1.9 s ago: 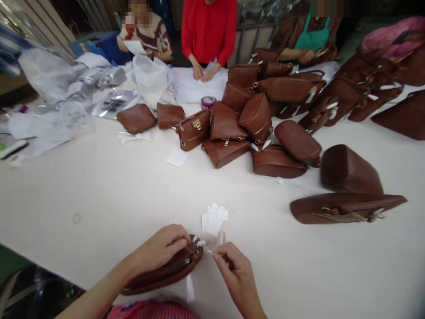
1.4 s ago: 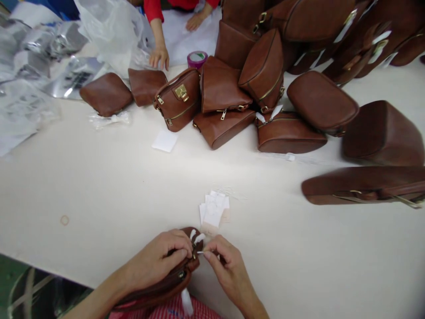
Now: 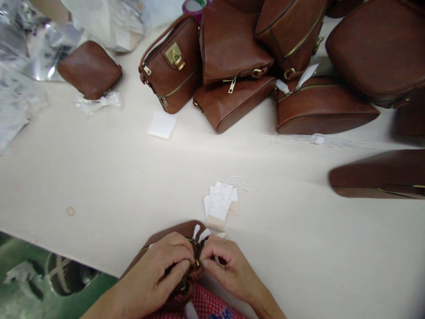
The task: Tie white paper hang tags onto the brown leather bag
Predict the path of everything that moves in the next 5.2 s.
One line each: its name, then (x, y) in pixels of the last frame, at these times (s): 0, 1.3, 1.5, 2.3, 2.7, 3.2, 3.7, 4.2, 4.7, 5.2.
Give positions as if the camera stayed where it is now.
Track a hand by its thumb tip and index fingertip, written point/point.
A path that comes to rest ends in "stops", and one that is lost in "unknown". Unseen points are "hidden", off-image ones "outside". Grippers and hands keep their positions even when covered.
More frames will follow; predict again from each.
brown leather bag with gold lock: (166, 261) (159, 268) (160, 268) (157, 273) (155, 271) (151, 272) (149, 278) (132, 303) stops
white paper hang tag: (219, 236) (216, 242) (216, 243) (217, 252) (216, 251) (208, 255) (216, 264) hidden hidden hidden
left hand: (193, 261)/(194, 277) (189, 274)/(197, 286) (189, 273)/(197, 288) (190, 282)/(200, 299) (189, 284)/(200, 298) (190, 277)/(190, 294) (195, 265)/(192, 285) (198, 314)/(210, 305) (201, 318)/outside (205, 295)/(204, 291)
right hand: (202, 261)/(200, 272) (206, 267)/(207, 279) (203, 271)/(204, 283) (203, 290)/(203, 293) (205, 286)/(207, 293) (198, 292)/(196, 301) (241, 248)/(233, 244) (233, 309)/(224, 265) outside/(216, 287) (194, 311)/(204, 282)

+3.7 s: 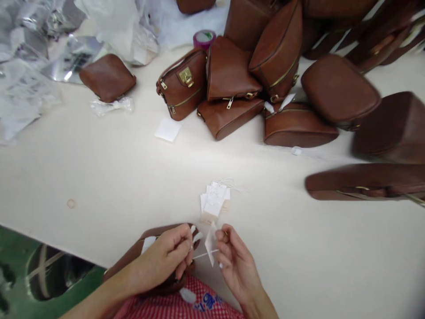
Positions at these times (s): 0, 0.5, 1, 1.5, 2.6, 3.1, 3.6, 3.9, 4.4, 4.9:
brown leather bag with gold lock: (151, 257) (137, 274) (136, 274) (136, 274) (142, 274) (142, 274) (140, 277) (140, 278) (141, 275) (140, 273)
white paper hang tag: (211, 244) hidden hidden hidden (194, 261) (193, 246) (199, 268) (199, 267) (200, 260) (200, 250)
left hand: (195, 240)/(191, 256) (196, 273)/(205, 268) (198, 278)/(206, 282) (202, 258)/(201, 259) (187, 249)/(185, 255) (187, 248)/(185, 254) (194, 256)/(191, 260) (196, 259)/(192, 264) (198, 257)/(197, 264) (197, 255)/(195, 267)
right hand: (231, 230)/(225, 230) (223, 263)/(218, 238) (236, 266)/(211, 253) (194, 268)/(201, 254) (209, 253)/(210, 259) (191, 258)/(182, 262) (215, 252)/(213, 255) (218, 261)/(216, 244) (215, 256)/(213, 249) (204, 261)/(208, 262)

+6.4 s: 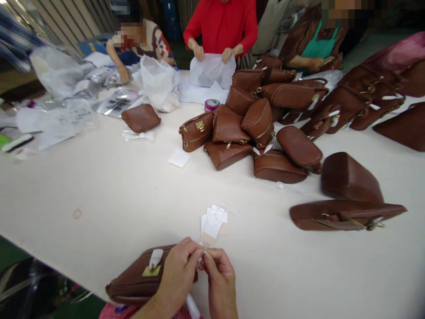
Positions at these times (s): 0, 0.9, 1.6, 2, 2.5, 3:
left hand: (202, 248)/(201, 267) (200, 247)/(207, 258) (201, 248)/(210, 254) (200, 249)/(208, 259) (200, 253)/(207, 260) (197, 258)/(198, 262)
right hand: (206, 253)/(204, 263) (205, 250)/(203, 256) (207, 248)/(203, 253) (204, 247)/(201, 251) (205, 246)/(203, 253) (201, 255)/(202, 265)

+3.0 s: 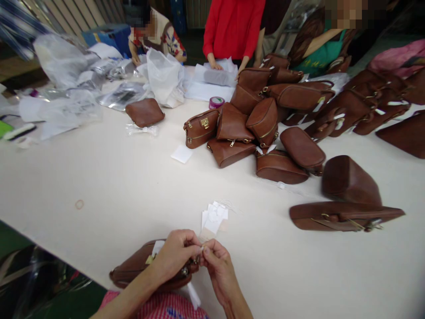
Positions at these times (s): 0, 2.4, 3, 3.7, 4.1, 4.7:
brown leather bag with gold lock: (151, 266) (151, 152) (162, 127) (171, 131) stops
white paper hang tag: (201, 252) (171, 176) (172, 156) (177, 151) stops
brown leather bag with gold lock: (202, 128) (202, 128) (202, 128) (191, 161) (180, 212) (166, 233)
left hand: (200, 251)/(201, 254) (114, 136)/(117, 125) (166, 119)/(168, 112) (188, 167)/(195, 166) (204, 236)/(209, 218) (151, 233)/(148, 215)

